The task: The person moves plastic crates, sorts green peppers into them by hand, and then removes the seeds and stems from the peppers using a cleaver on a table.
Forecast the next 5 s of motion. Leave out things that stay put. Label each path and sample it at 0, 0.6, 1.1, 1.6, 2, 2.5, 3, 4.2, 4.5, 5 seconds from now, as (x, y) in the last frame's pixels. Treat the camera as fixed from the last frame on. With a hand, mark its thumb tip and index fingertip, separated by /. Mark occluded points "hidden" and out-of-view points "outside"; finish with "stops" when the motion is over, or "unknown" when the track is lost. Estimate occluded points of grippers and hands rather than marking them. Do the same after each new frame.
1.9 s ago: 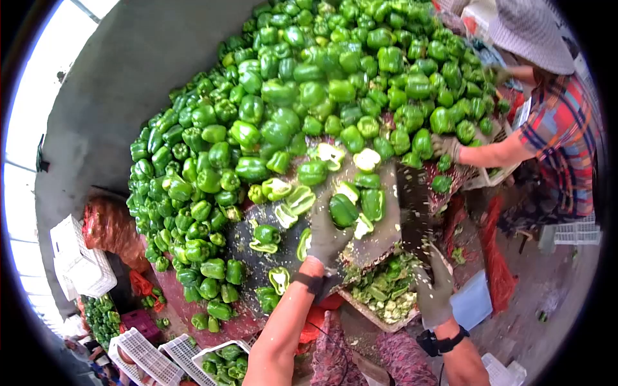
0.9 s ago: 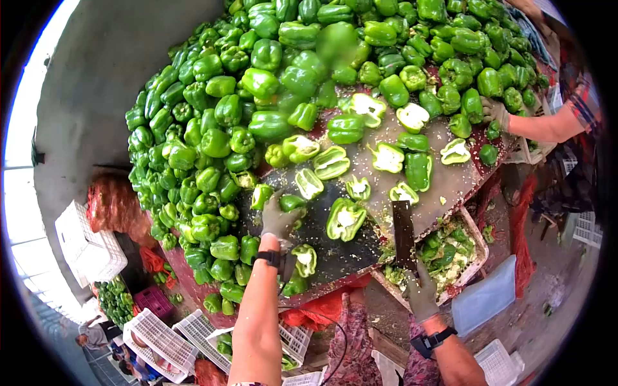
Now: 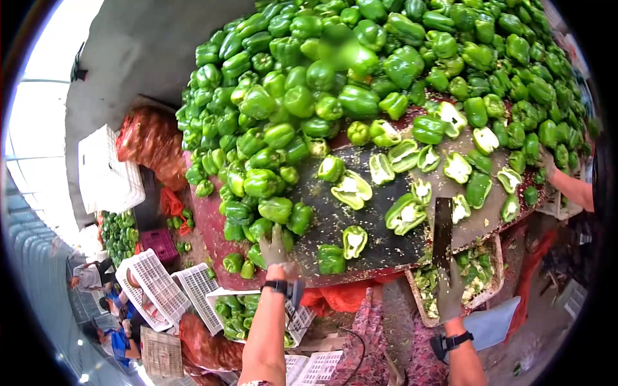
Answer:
cleaver: (442, 230) (452, 239) (456, 221) (422, 242) (458, 244) (464, 256) (535, 230) (429, 248) (450, 254) (457, 262)
green bell pepper: (275, 209) (305, 209) hidden hidden hidden hidden hidden hidden hidden hidden
green bell pepper: (300, 218) (300, 218) (300, 218) (308, 214) (366, 246) hidden hidden hidden hidden hidden
green bell pepper: (261, 230) (261, 230) (261, 230) (261, 230) (350, 229) (385, 223) (498, 247) hidden hidden hidden
large green bell pepper: (262, 183) (262, 183) (262, 183) (262, 183) (262, 183) (262, 183) (262, 183) (263, 181) (309, 175) (308, 172)
left hand: (276, 225)/(272, 225) (302, 207)/(306, 197) (366, 223)/(372, 214) (315, 227)/(299, 205) (321, 221)/(316, 215) (381, 219)/(366, 211) (445, 216)/(435, 195) (262, 169)/(263, 173) (320, 205)/(308, 199) (312, 165)/(304, 174)
right hand: (441, 275)/(450, 259) (449, 284)/(457, 268) (465, 251)/(476, 231) (425, 287)/(433, 273) (454, 294)/(462, 278) (459, 302)/(467, 287) (506, 307)/(520, 282) (429, 288)/(441, 271) (446, 294)/(455, 280) (450, 304)/(459, 291)

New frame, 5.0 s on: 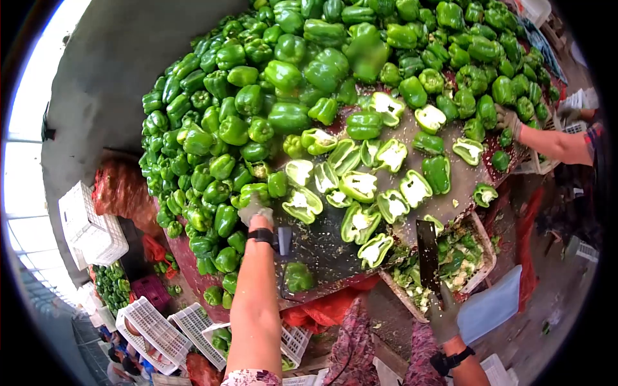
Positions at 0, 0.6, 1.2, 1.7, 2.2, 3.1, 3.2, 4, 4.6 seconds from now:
cleaver: (428, 253) (416, 233) (399, 216) (382, 242) (390, 250) (409, 215) (411, 224) (384, 251) (377, 277)
large green bell pepper: (254, 196) (301, 206) hidden hidden hidden hidden hidden hidden hidden
small yellowish-green pepper: (250, 266) (250, 266) (250, 266) (250, 266) (250, 266) (250, 266) (250, 266) (257, 265) (338, 278)
left hand: (257, 189)/(254, 199) (300, 207)/(296, 197) (251, 286)/(254, 283) (234, 258)/(215, 256) (238, 260)/(217, 253) (272, 310)/(269, 304) (260, 304)/(256, 301) (267, 272)/(248, 264) (349, 285)/(330, 276)
right hand: (430, 298)/(439, 282) (426, 285)/(433, 265) (413, 262)/(419, 239) (397, 285)/(402, 268) (403, 292)/(410, 275) (420, 266)/(426, 242) (419, 273)/(427, 252) (393, 294)/(401, 278) (380, 299)/(382, 279)

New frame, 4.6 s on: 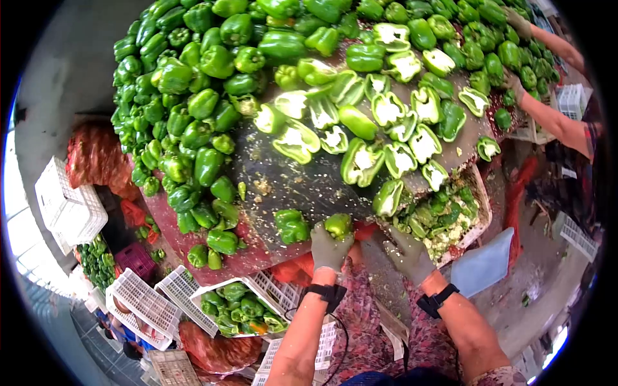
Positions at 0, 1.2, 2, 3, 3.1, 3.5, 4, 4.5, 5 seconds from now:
cleaver: (384, 224) (365, 229) (406, 199) (401, 212) (411, 224) (450, 220) (446, 167) (470, 187) (456, 209)
small yellowish-green pepper: (338, 226) (341, 227) (341, 213) (356, 216) (369, 225) (395, 229) hidden hidden hidden
left hand: (351, 234)/(328, 224) (352, 238)/(328, 218) (332, 214)/(328, 208) (359, 221)/(352, 211) (373, 228)/(365, 220) (394, 232)/(392, 222) (371, 227)/(369, 212) (401, 215)/(390, 195) (360, 233)/(338, 222)
right hand: (389, 249)/(390, 227) (377, 254)/(377, 235) (428, 227)/(426, 209) (440, 234)/(431, 221) (448, 247)/(444, 235) (462, 259)/(468, 242) (449, 207)/(455, 184) (471, 237)/(479, 221) (462, 253)/(467, 239)

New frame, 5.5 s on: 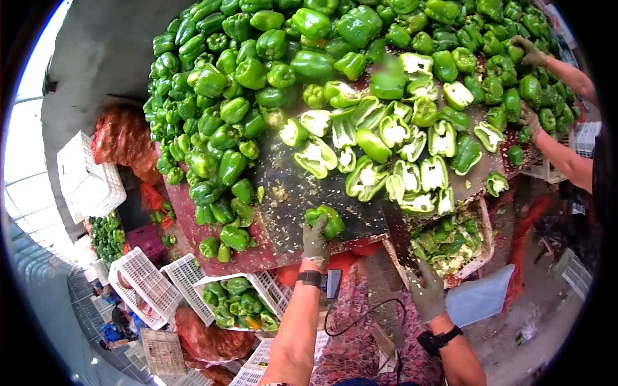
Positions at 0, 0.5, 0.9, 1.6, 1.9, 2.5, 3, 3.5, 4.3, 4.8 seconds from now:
cleaver: (398, 234) (410, 169) (391, 189) (426, 191) (392, 170) (402, 198) (392, 231) (414, 226) (454, 190) (427, 158)
small green bell pepper: (242, 190) (242, 190) (242, 190) (324, 187) hidden hidden hidden hidden hidden hidden
long green bell pepper: (232, 167) (232, 167) (232, 167) (232, 167) (232, 167) (235, 169) (244, 174) (287, 169) (327, 177) hidden
left hand: (324, 216)/(321, 211) (298, 233)/(307, 216) (253, 227)/(237, 223) (330, 195)/(314, 176) (331, 221)/(322, 196) (248, 176)/(223, 170) (248, 180)/(237, 176) (293, 190)/(283, 184) (323, 172)/(310, 155) (266, 230)/(263, 222)
right hand: (412, 277)/(420, 260) (410, 230)/(423, 206) (402, 244)/(408, 224) (433, 259)/(444, 236) (412, 224)/(423, 197) (404, 253)/(415, 236) (401, 272)/(411, 253) (422, 276)/(432, 260) (458, 261)/(468, 240) (432, 218)/(441, 194)

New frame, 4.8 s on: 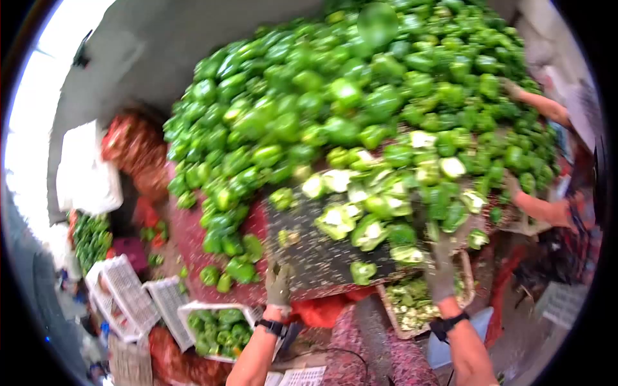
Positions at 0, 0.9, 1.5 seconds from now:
cleaver: (425, 217) (403, 250) (421, 239)
dark green bell pepper: (220, 222) (290, 230) hidden
left hand: (284, 265)/(279, 259) (289, 231)/(282, 219) (289, 234)/(283, 228)
right hand: (425, 262)/(433, 244) (412, 292)/(419, 278) (424, 276)/(432, 259)

